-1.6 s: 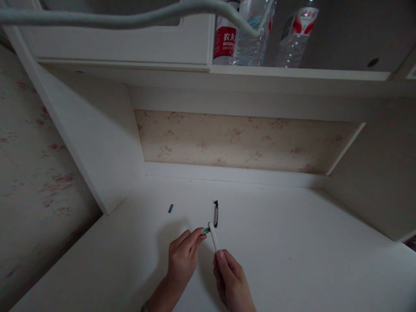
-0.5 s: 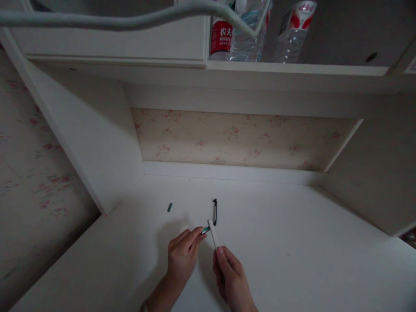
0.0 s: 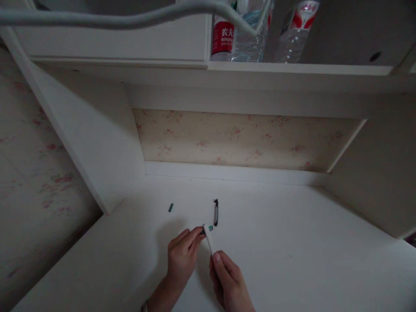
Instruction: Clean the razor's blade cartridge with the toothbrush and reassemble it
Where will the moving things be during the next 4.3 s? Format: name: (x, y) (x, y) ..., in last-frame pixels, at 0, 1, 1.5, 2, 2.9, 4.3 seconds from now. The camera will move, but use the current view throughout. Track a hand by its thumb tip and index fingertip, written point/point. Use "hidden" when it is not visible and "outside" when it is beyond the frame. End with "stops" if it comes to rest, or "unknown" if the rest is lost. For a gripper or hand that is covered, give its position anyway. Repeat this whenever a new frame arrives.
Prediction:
white toothbrush: (214, 253) (219, 247) (214, 252) (220, 247) (225, 243) (239, 224)
right hand: (216, 251)/(216, 271) (218, 248)/(218, 267) (217, 248)/(214, 267) (220, 248)/(218, 266) (225, 243)/(223, 256) (241, 228)/(236, 218)

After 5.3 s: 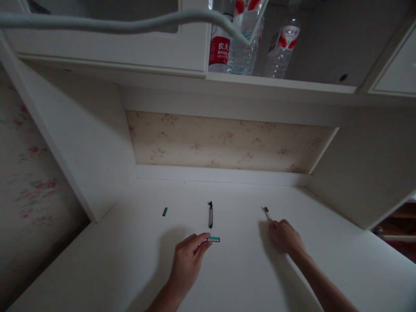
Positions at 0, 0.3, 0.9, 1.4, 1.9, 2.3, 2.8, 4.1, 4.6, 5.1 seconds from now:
green razor blade cartridge: (213, 239) (214, 239) (215, 240) (241, 215) (284, 219) stops
green razor blade cartridge: (165, 211) (165, 211) (165, 211) (165, 211) (165, 211) (165, 211) (165, 211) (170, 208) (197, 214) (194, 224)
black and silver razor handle: (211, 215) (211, 215) (211, 215) (211, 215) (211, 215) (211, 215) (211, 215) (211, 215) (212, 212) (224, 234)
left hand: (210, 242)/(212, 237) (211, 243)/(213, 237) (212, 243)/(215, 237) (211, 241)/(211, 231) (210, 241)/(213, 233) (210, 243)/(214, 232) (203, 240)/(207, 228) (173, 211)/(174, 208) (191, 218)/(200, 215) (189, 227)/(200, 223)
right hand: (273, 225)/(273, 229) (255, 223)/(252, 218) (221, 245)/(216, 238) (247, 221)/(244, 222) (284, 222)/(284, 227) (283, 224)/(284, 230) (282, 225)/(284, 230) (223, 219)/(221, 221) (214, 214)/(212, 213) (219, 232)/(218, 229)

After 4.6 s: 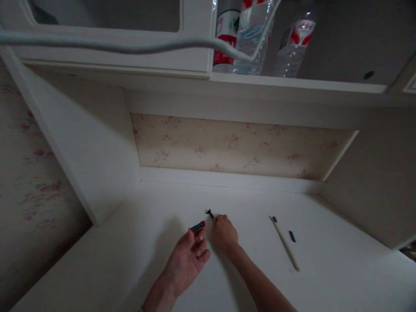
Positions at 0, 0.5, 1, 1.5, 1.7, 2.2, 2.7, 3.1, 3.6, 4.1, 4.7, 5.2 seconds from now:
green razor blade cartridge: (198, 226) (195, 236) (201, 238) (207, 244) (209, 245) (213, 249) (213, 249) (212, 252) (210, 256) (211, 256) (212, 253) (211, 258)
black and silver razor handle: (215, 221) (227, 250) (224, 281) (225, 278) (227, 277) (223, 279) (224, 280) (225, 278) (227, 281) (228, 289) stops
left hand: (192, 230)/(202, 226) (189, 239)/(202, 234) (195, 243)/(206, 236) (201, 248)/(210, 240) (204, 250)/(211, 242) (208, 256)/(214, 244) (209, 257)/(215, 243) (209, 262)/(217, 244) (208, 266)/(217, 248) (206, 264)/(218, 250) (205, 261)/(215, 246) (209, 271)/(218, 254)
right hand: (218, 223)/(215, 221) (222, 245)/(221, 241) (220, 256)/(213, 273) (223, 256)/(218, 277) (224, 256)/(223, 277) (220, 259)/(219, 281) (220, 261)/(215, 281) (220, 259)/(216, 283) (220, 258)/(219, 280) (220, 261)/(214, 284) (220, 261)/(211, 281) (219, 264)/(216, 286)

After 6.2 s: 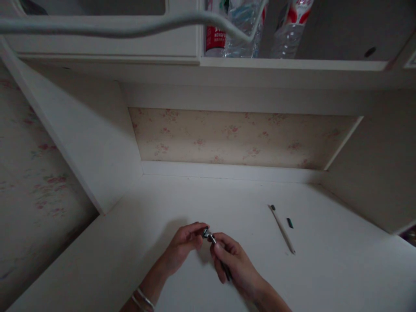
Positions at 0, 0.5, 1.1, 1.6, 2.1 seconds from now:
green razor blade cartridge: (205, 232) (208, 228) (207, 228) (239, 206) (265, 207)
black and silver razor handle: (220, 256) (217, 256) (214, 258) (250, 225) (275, 224)
left hand: (203, 238)/(209, 228) (207, 232)/(209, 229) (207, 231)/(209, 230) (208, 231)/(209, 230) (209, 234)/(209, 240)
right hand: (215, 243)/(209, 249) (214, 238)/(203, 243) (207, 244)/(200, 242) (243, 219)/(241, 216) (270, 218)/(270, 220)

